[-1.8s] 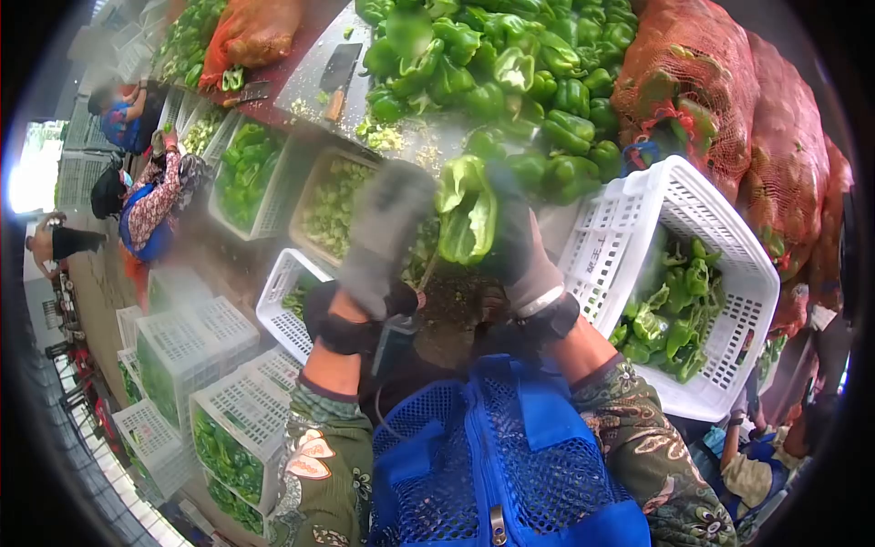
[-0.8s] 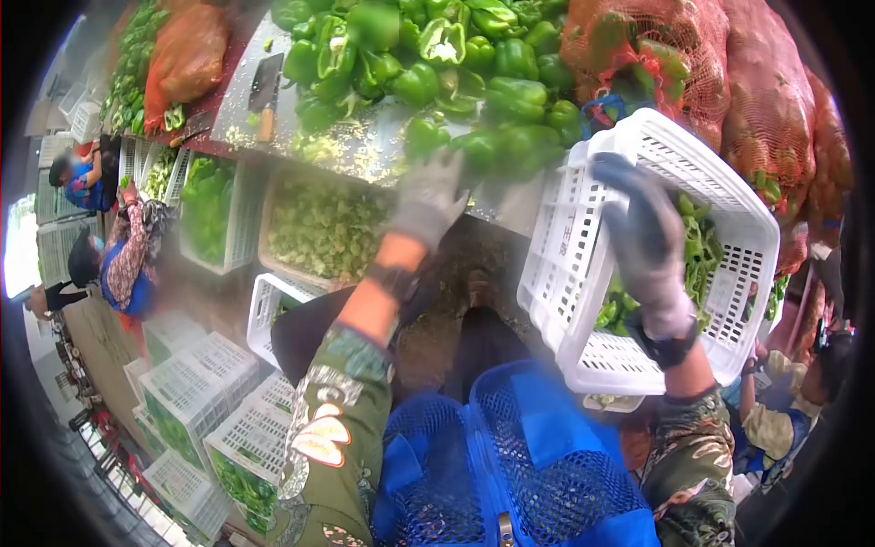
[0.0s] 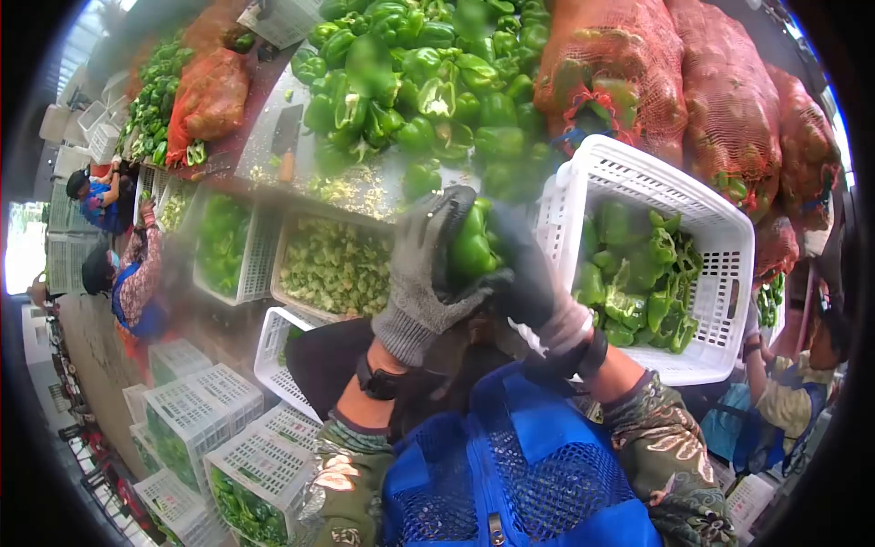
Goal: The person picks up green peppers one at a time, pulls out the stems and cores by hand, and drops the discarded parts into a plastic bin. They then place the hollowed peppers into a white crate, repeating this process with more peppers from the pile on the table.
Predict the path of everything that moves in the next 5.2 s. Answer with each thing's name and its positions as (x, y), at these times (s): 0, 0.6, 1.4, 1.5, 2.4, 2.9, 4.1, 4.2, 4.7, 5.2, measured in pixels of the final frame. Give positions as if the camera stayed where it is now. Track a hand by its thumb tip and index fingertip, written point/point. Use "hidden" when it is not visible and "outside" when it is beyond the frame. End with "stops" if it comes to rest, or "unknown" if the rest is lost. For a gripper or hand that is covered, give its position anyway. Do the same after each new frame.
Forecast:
green bell pepper: (472, 246) (406, 253) (427, 238) (407, 243) (313, 284) (480, 269) (290, 306) (288, 308) (356, 264) (379, 283)
left hand: (497, 271)/(458, 192) (388, 224)/(390, 208) (410, 256)/(401, 237) (405, 244)/(401, 228) (294, 264)/(295, 248) (438, 234)/(458, 215) (270, 314)/(278, 301) (268, 322)/(274, 306) (351, 279)/(326, 245) (355, 270)/(351, 241)
right hand: (470, 264)/(478, 203) (415, 251)/(420, 246) (435, 197)/(406, 197) (382, 228)/(362, 228) (345, 187)/(335, 154) (483, 299)/(501, 238) (311, 246)/(317, 223) (312, 263)/(308, 244) (345, 253)/(332, 230) (372, 261)/(367, 235)

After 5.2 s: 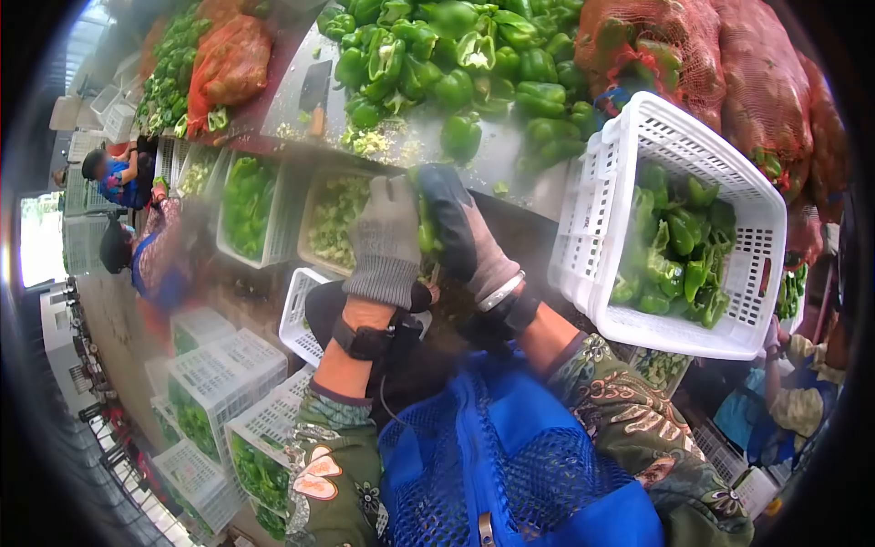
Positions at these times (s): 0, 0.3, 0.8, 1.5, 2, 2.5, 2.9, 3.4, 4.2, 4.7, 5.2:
green bell pepper: (428, 227) (439, 212) (588, 241) (716, 274) hidden hidden hidden hidden hidden hidden hidden
small green bell pepper: (461, 138) (461, 138) (461, 138) (461, 138) (461, 138) (461, 138) (461, 138) (461, 138) (461, 138) (452, 109) (378, 180)
left hand: (399, 215)/(396, 184) (367, 205)/(374, 193) (341, 238)/(344, 230) (424, 208)/(425, 195) (459, 267)/(461, 255) (458, 283)/(457, 272) (449, 294)/(445, 283) (461, 303)/(460, 293) (463, 285)/(452, 265) (468, 107)/(453, 98) (365, 179)/(341, 156)
right hand: (422, 202)/(417, 175) (469, 163)/(421, 169) (432, 183)/(417, 183) (713, 253)/(723, 232) (624, 263)/(634, 226) (621, 268)/(621, 231) (617, 188)/(622, 181) (633, 267)/(638, 245) (596, 252)/(597, 241) (686, 203)/(671, 189) (378, 179)/(362, 150)

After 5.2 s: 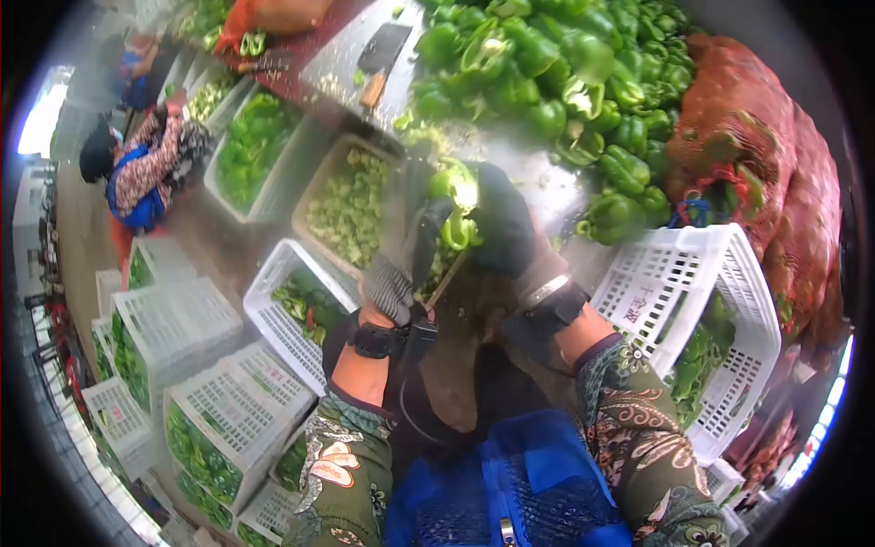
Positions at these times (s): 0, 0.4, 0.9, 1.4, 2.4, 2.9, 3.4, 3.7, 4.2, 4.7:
small green bell pepper: (455, 205) (454, 221) (440, 194) (442, 219) (511, 162) (711, 389) hidden hidden hidden hidden
green bell pepper: hidden hidden hidden hidden hidden (478, 105) (478, 105) (472, 99) (437, 179) (416, 198)
left hand: (448, 204)/(422, 158) (433, 233)/(422, 195) (426, 217)/(408, 172) (420, 207)/(410, 176) (405, 187)/(400, 178) (557, 200)/(560, 181) (418, 144)/(406, 128) (489, 130)/(483, 101) (422, 184)/(421, 164) (393, 200)/(392, 176)
right hand: (461, 209)/(457, 164) (449, 222)/(443, 194) (427, 192)/(435, 177) (439, 198)/(447, 184) (510, 142)/(518, 129) (741, 384)/(753, 375) (774, 278)/(781, 251) (685, 206)/(686, 177) (418, 165)/(425, 148) (398, 186)/(388, 174)

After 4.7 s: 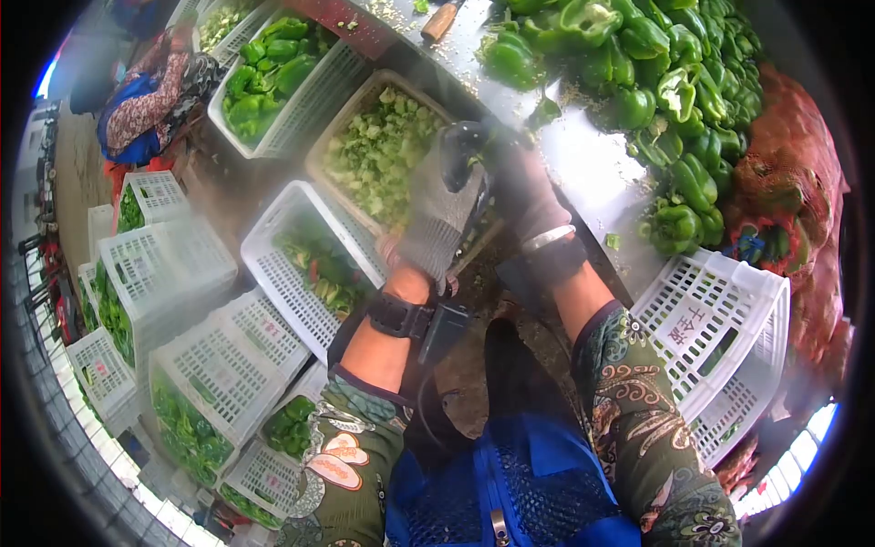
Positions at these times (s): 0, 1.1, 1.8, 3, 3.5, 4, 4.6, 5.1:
green bell pepper: (481, 161) (486, 157) (479, 180) hidden hidden hidden hidden hidden
large green bell pepper: (674, 228) (674, 228) (674, 228) (674, 228) (649, 224) (612, 165) (599, 161) (603, 160)
left hand: (469, 164)/(473, 132) (449, 143)/(452, 134) (493, 196)/(488, 171) (636, 263)/(650, 252) (513, 136)/(515, 107) (532, 259)/(529, 222) (570, 212)/(563, 187) (574, 213)/(552, 166)
right hand: (479, 147)/(466, 128) (504, 113)/(459, 118) (472, 181)/(455, 149) (790, 360)/(803, 333) (672, 247)/(659, 213) (616, 184)/(628, 121) (609, 145)/(625, 132) (634, 118)/(629, 125)

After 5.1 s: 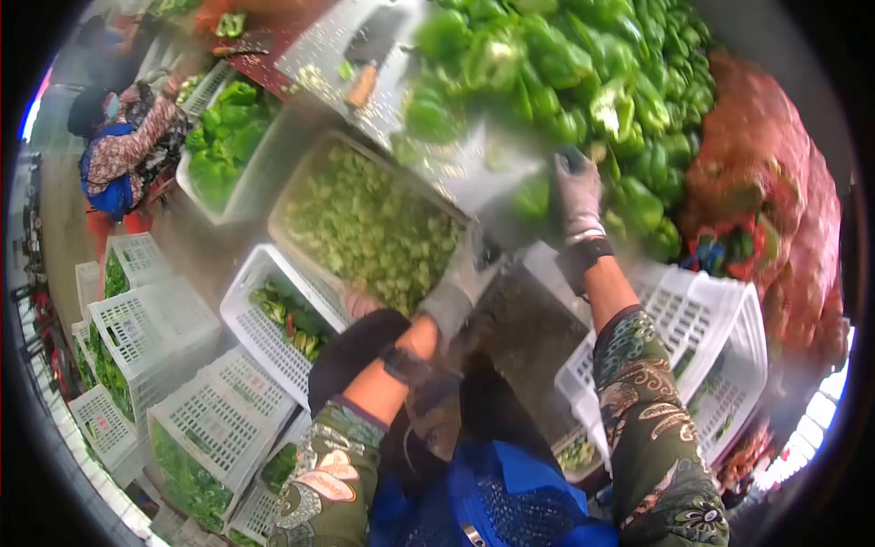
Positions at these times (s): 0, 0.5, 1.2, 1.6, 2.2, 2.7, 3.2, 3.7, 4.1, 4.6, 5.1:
large green bell pepper: (530, 202) (514, 275) (508, 259) (653, 330) (724, 436) (696, 414) (715, 410) (717, 410) (713, 404) (717, 409) hidden
green pepper half with stem: hidden hidden hidden (538, 275) (697, 502) (591, 265) (579, 249) (579, 249) (579, 249) (579, 249) (569, 220)
left hand: (503, 261)/(478, 217) (530, 304)/(517, 231) (515, 271)/(489, 234) (538, 290)/(500, 221) (711, 513)/(729, 432) (604, 226)/(586, 207) (701, 425)/(722, 405) (714, 420)/(735, 394) (705, 434)/(719, 409) (509, 343)/(509, 309) (572, 221)/(554, 186)
right hand: (554, 156)/(552, 163) (520, 275)/(521, 253) (506, 254)/(532, 238) (727, 309)/(716, 305) (777, 430)/(790, 406) (748, 406)/(746, 365) (756, 422)/(753, 381) (759, 418)/(767, 390) (756, 396)/(750, 364) (752, 405)/(750, 380) (721, 439)/(706, 417)

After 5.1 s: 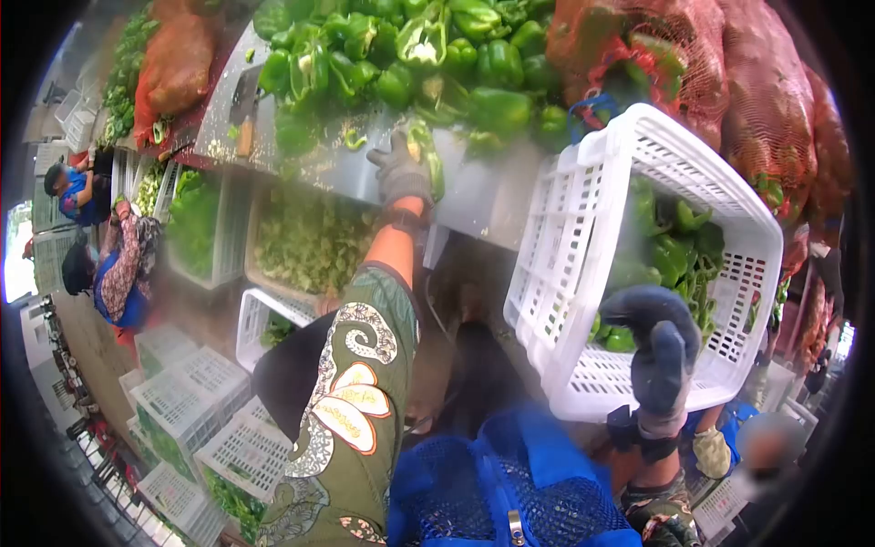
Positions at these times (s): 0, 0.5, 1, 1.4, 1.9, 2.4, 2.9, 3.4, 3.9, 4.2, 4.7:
green pepper half with stem: (425, 157) (443, 338) (359, 327) (365, 284) (342, 333) (377, 459) (413, 424) (424, 420) (369, 343) (320, 282) (253, 292)
left hand: (427, 156)/(397, 136) (442, 302)/(414, 226) (319, 248)/(303, 206) (282, 280)/(282, 241) (267, 270)/(266, 248) (249, 373)/(260, 289) (305, 347)/(302, 310) (226, 333)/(204, 314) (365, 335)/(341, 296) (233, 288)/(228, 261) (221, 258)/(213, 227)
right hand: (670, 326)/(638, 298) (444, 308)/(434, 230) (356, 254)/(341, 235) (310, 241)/(315, 201) (277, 249)/(290, 217) (321, 442)/(298, 383) (352, 377)/(348, 348) (397, 383)/(373, 354) (366, 286)/(330, 246) (339, 213)/(323, 171) (241, 227)/(222, 194)

